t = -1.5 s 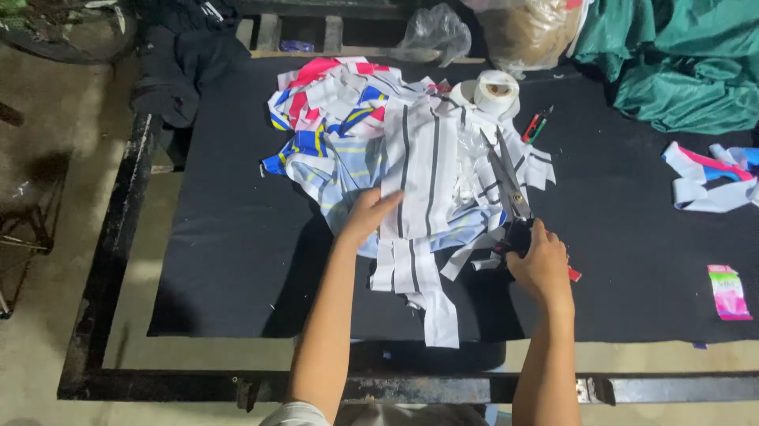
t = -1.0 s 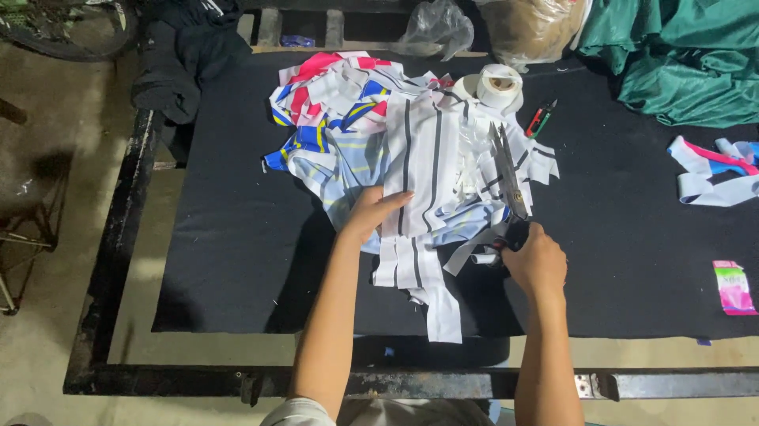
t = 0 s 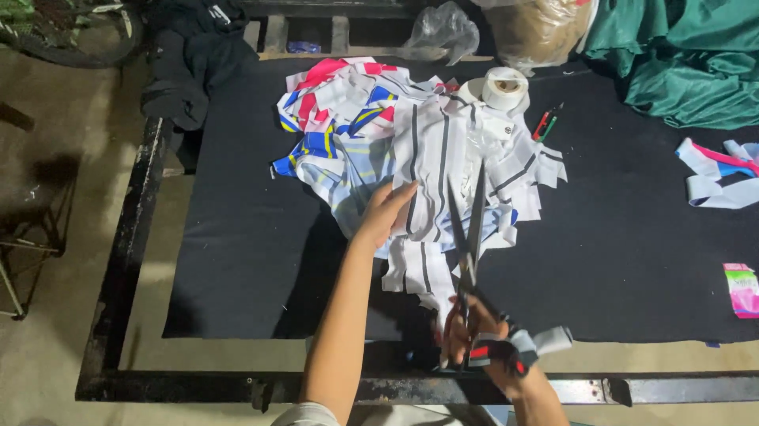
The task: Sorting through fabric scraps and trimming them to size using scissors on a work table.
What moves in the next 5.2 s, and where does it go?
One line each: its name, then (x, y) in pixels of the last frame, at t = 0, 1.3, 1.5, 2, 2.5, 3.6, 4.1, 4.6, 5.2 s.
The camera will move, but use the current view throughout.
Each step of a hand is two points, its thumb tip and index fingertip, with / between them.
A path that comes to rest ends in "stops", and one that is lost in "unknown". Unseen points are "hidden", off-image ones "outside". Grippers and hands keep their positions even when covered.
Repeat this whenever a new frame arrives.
large tailor's scissors: (466, 267) (454, 288) (451, 277) (447, 271) (450, 272) (453, 275) (461, 293) (533, 266) (528, 178)
left hand: (414, 185)/(400, 182) (425, 198)/(399, 203) (425, 202)/(401, 203) (419, 200)/(406, 192) (417, 202)/(424, 192) (420, 205)/(423, 196) (420, 207)/(421, 197) (424, 197)/(399, 202) (424, 197)/(409, 194)
right hand: (509, 323)/(452, 302) (462, 333)/(440, 316) (452, 326)/(436, 304) (450, 311)/(432, 296) (453, 313)/(439, 301) (451, 315)/(445, 308) (482, 349)/(470, 343) (537, 317)/(534, 303) (533, 224)/(548, 190)

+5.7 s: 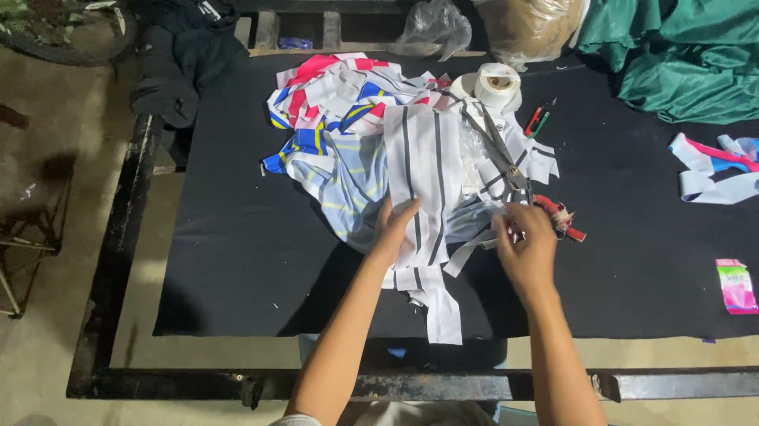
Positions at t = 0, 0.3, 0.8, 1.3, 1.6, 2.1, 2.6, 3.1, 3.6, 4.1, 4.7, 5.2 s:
white fabric piece with black stripes: (422, 183) (428, 195) (438, 252) (432, 248) (435, 254) (429, 248) (428, 243) (441, 236) (447, 244) (412, 188) (440, 237) (424, 221)
left hand: (419, 201)/(398, 190) (435, 243)/(435, 228) (430, 222)/(415, 238) (426, 219)/(421, 204) (435, 245)/(434, 229) (403, 206)/(396, 229) (431, 223)/(429, 218) (452, 229)/(456, 220) (436, 237)/(435, 239) (396, 185)/(389, 177) (412, 208)/(412, 223) (410, 197)/(386, 196)
right hand: (496, 218)/(502, 213) (469, 221)/(449, 212) (462, 255)/(458, 254) (449, 253)/(436, 220) (458, 241)/(452, 234) (455, 256)/(449, 260) (467, 243)/(464, 247) (478, 237)/(483, 201) (481, 227)/(485, 219) (437, 156)/(439, 115) (444, 222)/(433, 204) (448, 216)/(449, 213)

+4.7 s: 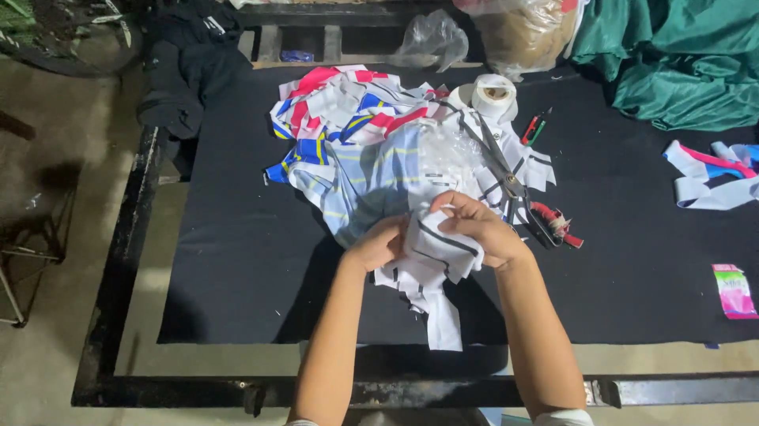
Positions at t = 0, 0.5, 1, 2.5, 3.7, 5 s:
large tailor's scissors: (512, 183) (512, 183) (512, 183) (512, 183) (515, 210) (463, 312)
white fabric piece with black stripes: (439, 244) (423, 228) (426, 231) (416, 189) stops
left hand: (411, 215)/(412, 230) (409, 205)/(386, 204) (427, 226)/(407, 225) (396, 194)/(383, 190) (415, 203)/(402, 213) (408, 198)/(402, 218)
right hand: (442, 229)/(431, 211) (447, 223)/(447, 220) (443, 215)/(449, 215) (519, 226)/(532, 209) (510, 244)/(513, 236) (498, 358)/(465, 365)

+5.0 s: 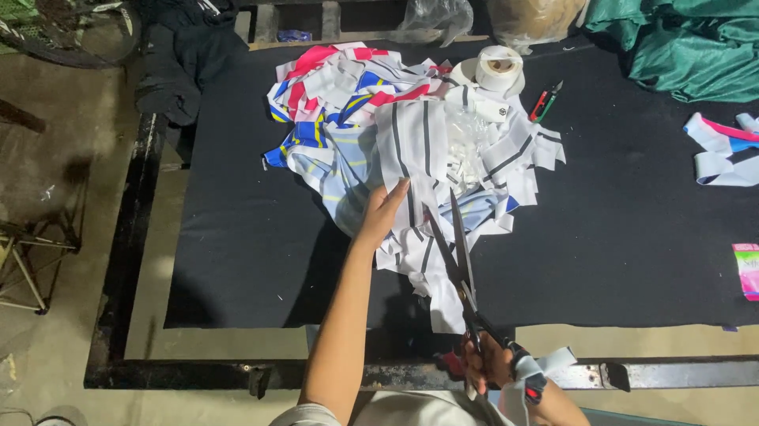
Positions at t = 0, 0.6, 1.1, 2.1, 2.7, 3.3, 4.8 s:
large tailor's scissors: (466, 296) (455, 296) (451, 289) (429, 288) (433, 271) (430, 266) (425, 269)
left hand: (406, 180)/(401, 202) (397, 183)/(398, 177) (408, 192)/(396, 190) (400, 193)/(387, 188) (398, 194)/(387, 188) (412, 206)/(404, 183) (404, 187)/(406, 176)
right hand: (503, 341)/(469, 349) (473, 340)/(456, 330) (467, 340)/(454, 322) (442, 335)/(440, 320) (448, 324)/(438, 304) (437, 309)/(432, 296) (440, 322)/(432, 324)

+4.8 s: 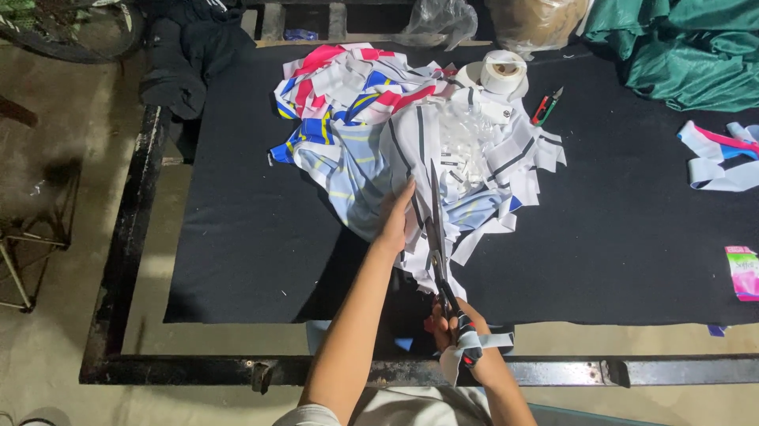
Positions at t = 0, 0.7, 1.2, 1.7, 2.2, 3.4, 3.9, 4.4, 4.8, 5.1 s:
left hand: (413, 184)/(414, 173) (418, 185)/(403, 185) (417, 184)/(400, 186) (408, 180)/(408, 173) stops
right hand: (449, 316)/(440, 320) (453, 305)/(445, 296) (451, 315)/(440, 302) (457, 312)/(448, 304) (456, 320)/(446, 319) (449, 319)/(444, 324) (448, 322)/(446, 328) (454, 334)/(450, 334) (449, 325)/(448, 329) (447, 323)/(451, 328)

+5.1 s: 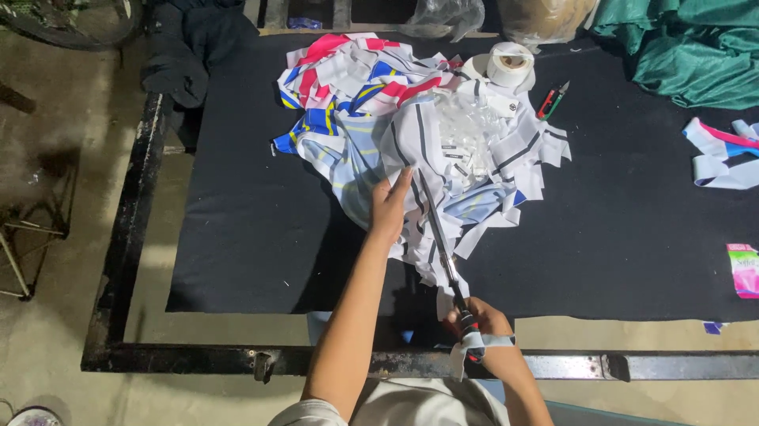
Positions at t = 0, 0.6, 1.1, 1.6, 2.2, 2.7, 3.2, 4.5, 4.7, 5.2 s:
large tailor's scissors: (447, 263) (465, 290) (536, 204) (511, 162) stops
white fabric piece with black stripes: (414, 163) (413, 172) (412, 181) (414, 176) (418, 179) (434, 200) (466, 220) (451, 252) (493, 252) (466, 227)
left hand: (408, 170)/(414, 165) (403, 170)/(393, 173) (405, 167)/(400, 165) (406, 158)/(384, 170) (421, 174)/(400, 167) (452, 203)/(445, 195) (443, 239)/(441, 205) (439, 200)/(445, 192) (459, 273)/(464, 250) (434, 231)/(441, 219)
right hand: (449, 316)/(452, 322) (491, 336)/(477, 329) (527, 254)/(542, 243) (514, 211)/(532, 185) (497, 228)/(528, 192) (480, 222)/(489, 185) (502, 213)/(502, 212) (495, 281)/(487, 262) (546, 223)/(525, 227) (522, 207)/(515, 213)

